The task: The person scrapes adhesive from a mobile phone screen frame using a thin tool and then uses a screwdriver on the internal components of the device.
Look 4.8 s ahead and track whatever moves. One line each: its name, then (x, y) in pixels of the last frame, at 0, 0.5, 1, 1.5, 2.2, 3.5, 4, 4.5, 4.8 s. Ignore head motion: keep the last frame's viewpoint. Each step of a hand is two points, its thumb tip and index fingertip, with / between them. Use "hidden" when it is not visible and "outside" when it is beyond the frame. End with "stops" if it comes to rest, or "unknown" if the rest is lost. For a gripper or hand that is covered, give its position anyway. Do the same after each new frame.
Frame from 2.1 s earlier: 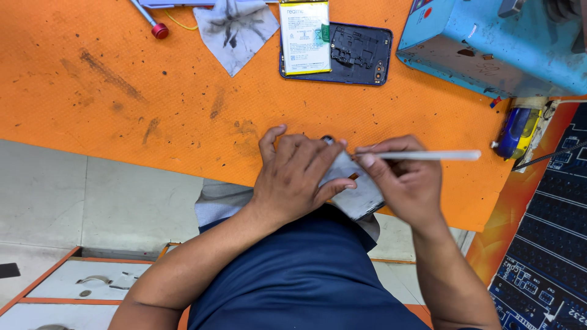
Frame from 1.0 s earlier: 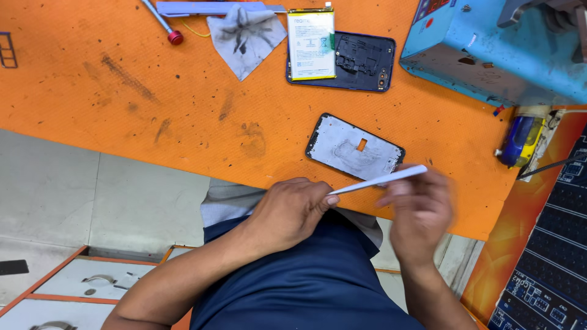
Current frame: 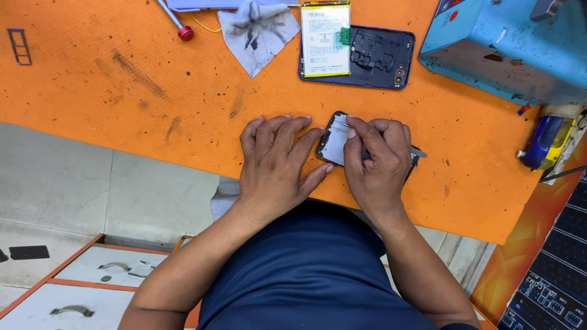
right hand: (352, 134)/(349, 118) (354, 133)/(349, 117) (354, 135)/(346, 120) (355, 134)/(349, 119) (351, 139)/(345, 124) (351, 142)/(344, 128) stops

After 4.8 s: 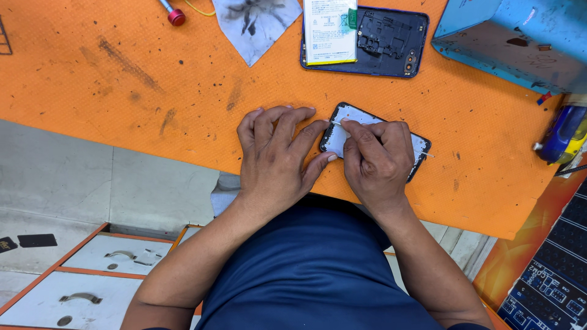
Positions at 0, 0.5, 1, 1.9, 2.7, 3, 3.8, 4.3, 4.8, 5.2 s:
phone screen frame with grey metal plate: (374, 142) (373, 143) (371, 143) (374, 144) (436, 273) (422, 249) (383, 147) stops
metal tweezers: (382, 139) (381, 140) (378, 142) (378, 148) (434, 273) (424, 246) (387, 150) stops
left hand: (331, 157)/(322, 123) (332, 158)/(321, 124) (330, 158)/(321, 123) (329, 159)/(322, 124) (397, 268)/(398, 238) (380, 246)/(384, 217) (334, 161)/(329, 127) stops
right hand: (352, 135)/(346, 122) (352, 137)/(344, 123) (349, 141)/(339, 127) (346, 147)/(337, 133) (406, 261)/(404, 252) (393, 239)/(393, 233) (350, 150)/(345, 138) (350, 148)/(346, 138) (347, 150)/(343, 141) (345, 149)/(341, 139)

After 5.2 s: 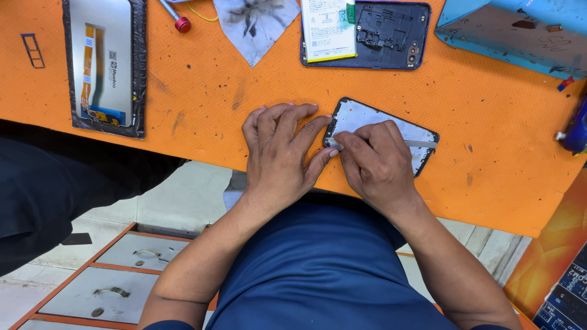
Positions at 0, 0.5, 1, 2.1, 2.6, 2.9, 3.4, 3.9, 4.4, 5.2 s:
phone screen frame with grey metal plate: (380, 136) (381, 136) (380, 150) (373, 150) (374, 149) (374, 149) (378, 149) stops
metal tweezers: (383, 142) (385, 140) (439, 166) (433, 122) (430, 125) (435, 121) (427, 127) (432, 124) (421, 143) (423, 138)
left hand: (332, 152)/(325, 119) (331, 153)/(327, 118) (341, 137)/(326, 116) (367, 154)/(362, 107) (371, 153)/(363, 108) (370, 154)/(362, 109) (370, 154)/(361, 111) (365, 167)/(359, 122) (364, 168)/(359, 122) (357, 182)/(348, 142)
right hand: (345, 144)/(339, 134) (347, 150)/(339, 141) (402, 154)/(402, 147) (394, 108)/(394, 99) (388, 119)/(385, 106) (392, 114)/(390, 101) (385, 127)/(382, 114) (389, 124)/(385, 113) (379, 141)/(375, 129) (380, 139)/(376, 130)

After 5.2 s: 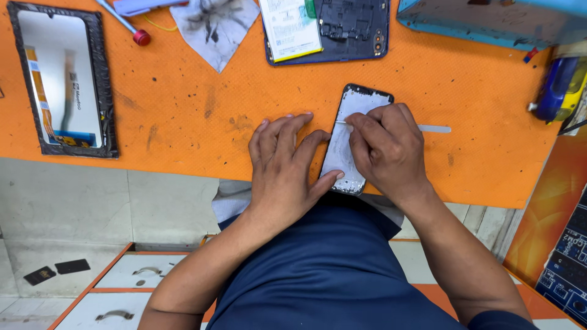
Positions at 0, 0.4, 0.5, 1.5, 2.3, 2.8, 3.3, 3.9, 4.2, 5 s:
phone screen frame with grey metal plate: (356, 139) (356, 140) (355, 141) (356, 141) (355, 143) (355, 141) (357, 140) (378, 103) (413, 129) (331, 106)
metal tweezers: (393, 126) (388, 142) (384, 150) (382, 148) (373, 163) (389, 141) (459, 79) (469, 81) stops
blue and yellow electric screwdriver: (560, 87) (560, 87) (560, 87) (560, 87) (560, 87) (560, 87) (560, 87) (560, 87) (560, 87) (570, 108)
left hand: (338, 176)/(324, 137) (338, 176)/(323, 137) (338, 175)/(324, 137) (339, 201)/(326, 136) (337, 200)/(324, 138) (340, 204)/(324, 138) (340, 202)/(325, 138) (354, 195)/(328, 127) (340, 180)/(319, 111) (314, 123)/(308, 110)
right hand: (356, 130)/(350, 122) (350, 149)/(344, 139) (347, 156)/(340, 146) (347, 167)/(341, 159) (336, 187)/(331, 179) (345, 153)/(342, 147) (437, 103)/(448, 84) (401, 140)/(408, 111) (429, 143)/(416, 127) (565, 115)/outside

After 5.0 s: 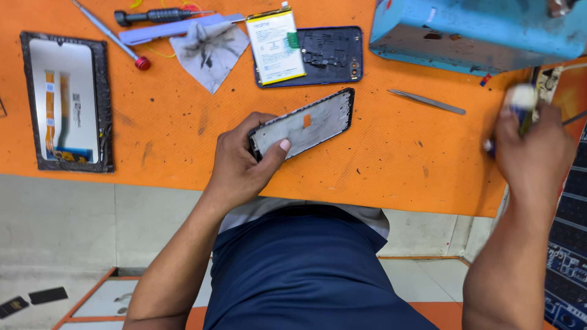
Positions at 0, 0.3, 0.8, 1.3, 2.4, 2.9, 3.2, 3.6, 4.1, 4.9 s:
phone screen frame with grey metal plate: (302, 126) (294, 122) (277, 123) (262, 108) (259, 103) (258, 103) (259, 102) (260, 103) (261, 103) (265, 126)
blue and yellow electric screwdriver: (514, 119) (511, 217) (394, 198) (381, 187) (386, 178) (382, 182) (382, 182) (382, 184) (381, 185) (381, 190)
left hand: (287, 141)/(282, 131) (275, 132)/(273, 122) (255, 136)/(249, 103) (255, 107)/(255, 66) (250, 103)/(248, 65) (250, 104)/(248, 67) (250, 104)/(248, 69) (251, 106)/(249, 68) (252, 105)/(250, 70) (254, 137)/(240, 99)
right hand: (511, 125)/(534, 117) (533, 214)/(502, 193) (397, 206)/(386, 166) (378, 197)/(371, 163) (383, 190)/(366, 158) (382, 193)/(363, 163) (382, 195)/(364, 164) (382, 196)/(365, 165) stops

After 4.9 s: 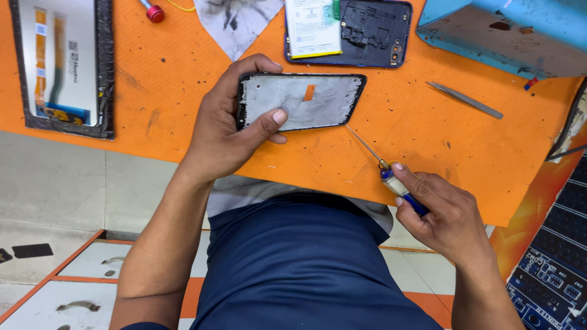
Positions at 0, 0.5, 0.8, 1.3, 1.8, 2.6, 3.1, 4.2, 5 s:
phone screen frame with grey metal plate: (300, 102) (311, 105) (324, 106) stops
blue and yellow electric screwdriver: (404, 190) (411, 190) (419, 189) (415, 189) (415, 190) (411, 183) (405, 182) (398, 181) (387, 179)
left hand: (286, 112)/(277, 66) (294, 114)/(287, 76) (308, 111)/(302, 81) (303, 106)/(302, 81) (303, 104)/(302, 77) (300, 101)/(300, 75) (303, 102)/(301, 75) (275, 84)/(301, 76) (270, 81)/(305, 73)
right hand: (400, 200)/(396, 165) (406, 199)/(405, 167) (415, 199)/(414, 165) (412, 199)/(410, 166) (410, 198)/(409, 167) (406, 194)/(404, 159) (402, 193)/(396, 158) (394, 193)/(387, 159) (384, 192)/(375, 158)

